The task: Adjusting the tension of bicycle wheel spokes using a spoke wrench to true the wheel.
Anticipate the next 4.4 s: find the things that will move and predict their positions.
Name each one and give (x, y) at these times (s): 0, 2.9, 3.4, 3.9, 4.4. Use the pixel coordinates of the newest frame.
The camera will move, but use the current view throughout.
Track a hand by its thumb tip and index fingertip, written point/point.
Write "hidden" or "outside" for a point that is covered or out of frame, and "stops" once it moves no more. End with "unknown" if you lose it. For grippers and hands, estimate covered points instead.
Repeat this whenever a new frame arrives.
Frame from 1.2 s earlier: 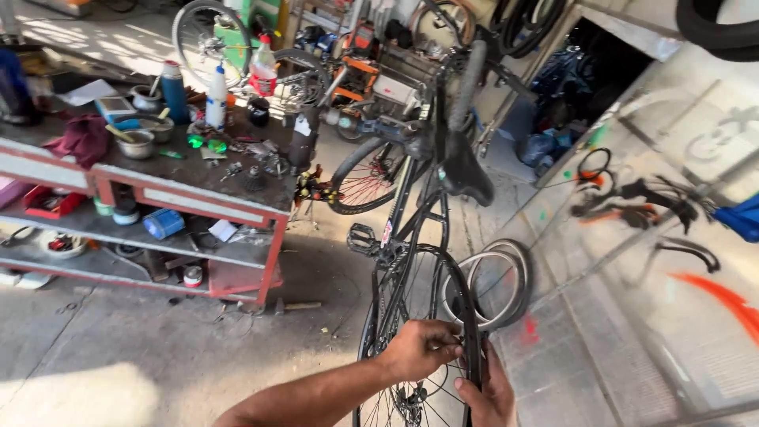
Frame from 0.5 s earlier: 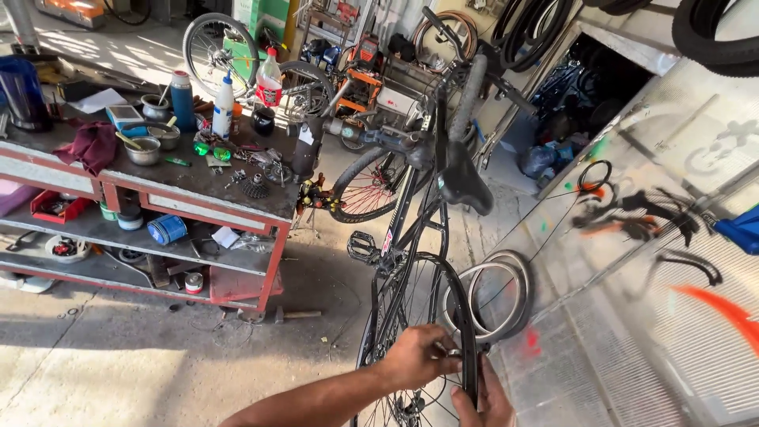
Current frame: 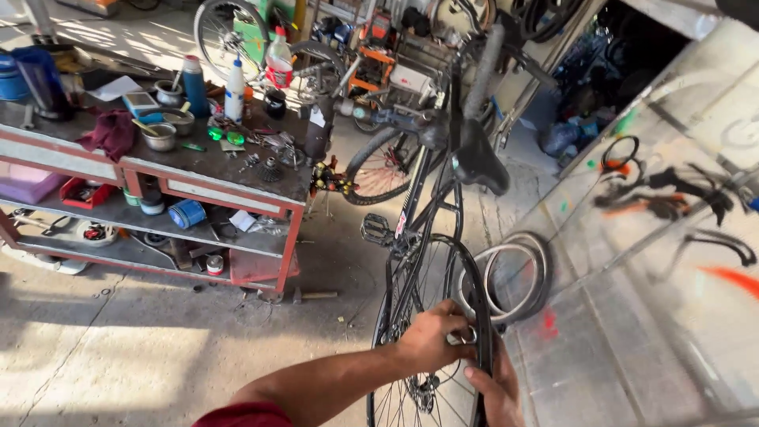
small silver spoke wrench: (463, 337) hidden (423, 307) (451, 309) (461, 320)
black spoked rear wheel without tire: (429, 365) (436, 349) (420, 342) (414, 344) (417, 363)
left hand: (472, 353)/(470, 338) outside (434, 314)/(427, 307) (456, 326)/(454, 305) (458, 333)/(464, 308)
right hand: (468, 371)/(476, 320) (460, 367)/(456, 355) (447, 366)/(448, 356) (456, 375)/(459, 360) (466, 374)/(486, 353)

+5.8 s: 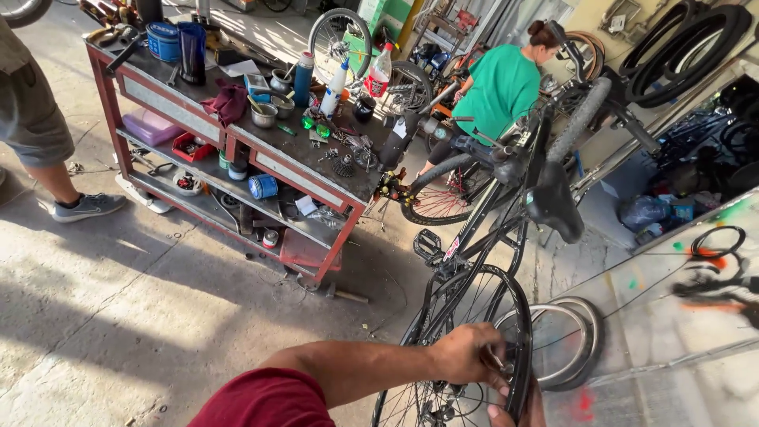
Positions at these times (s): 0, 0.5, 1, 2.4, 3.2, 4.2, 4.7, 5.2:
small silver spoke wrench: (496, 359) (504, 355) (499, 374) (501, 368) (498, 383) (497, 340) (509, 336) (509, 342)
black spoked rear wheel without tire: (457, 380) (456, 378) (456, 376) (475, 378) (461, 380) (459, 370) stops
left hand: (501, 389)/(497, 368) (506, 381)/(503, 356) (489, 383)/(491, 374) (503, 389)/(503, 367) (499, 398)/(497, 389) (497, 357)/(496, 335) (510, 353)/(512, 334) (511, 362)/(515, 347)

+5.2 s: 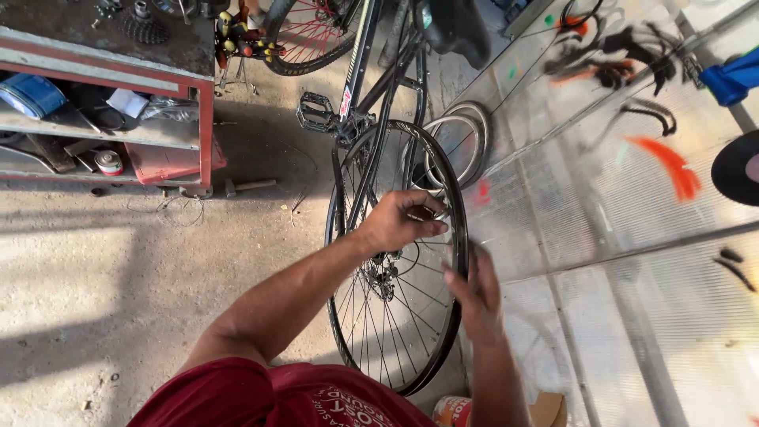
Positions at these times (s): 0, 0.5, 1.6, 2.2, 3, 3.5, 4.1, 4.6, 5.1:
small silver spoke wrench: (438, 213) (439, 239) (446, 248) (444, 238) (446, 247) (441, 245) (407, 287) (389, 122) (396, 122)
black spoked rear wheel without tire: (396, 259) (396, 259) (401, 261) (405, 273) (407, 269) (411, 263) (443, 259) (380, 254) (340, 258)
left hand: (445, 234)/(444, 215) (434, 243)/(442, 229) (447, 256)/(447, 237) (454, 247)/(452, 233) (442, 262)/(441, 255) (448, 259)/(442, 247) (400, 290)/(410, 289) (393, 126)/(390, 120) (399, 127)/(397, 118)
right hand: (447, 274)/(457, 240) (438, 263)/(457, 234) (445, 262)/(473, 231) (445, 274)/(457, 227) (440, 275)/(455, 235) (434, 270)/(458, 247) (447, 300)/(443, 262) (400, 369)/(385, 381) (319, 412)/(337, 401)

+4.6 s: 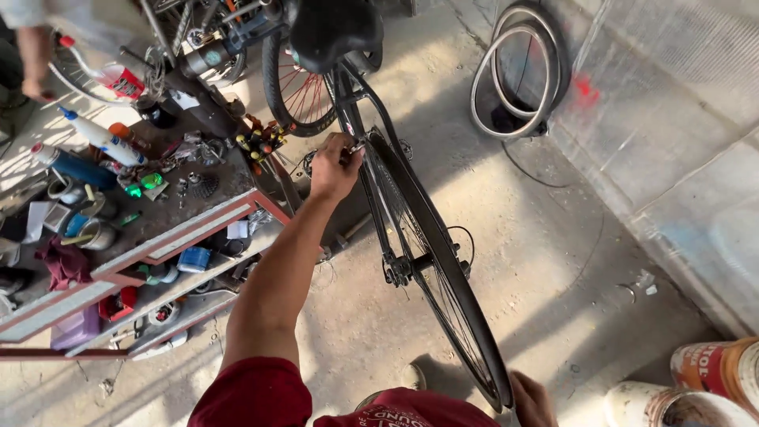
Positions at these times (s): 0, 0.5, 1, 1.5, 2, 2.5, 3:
right hand: (506, 371)/(497, 388) (479, 420)/(498, 403) (469, 411)/(499, 387) (468, 409)/(500, 402) (470, 406)/(491, 380) (471, 406)/(491, 382) (472, 403)/(496, 374)

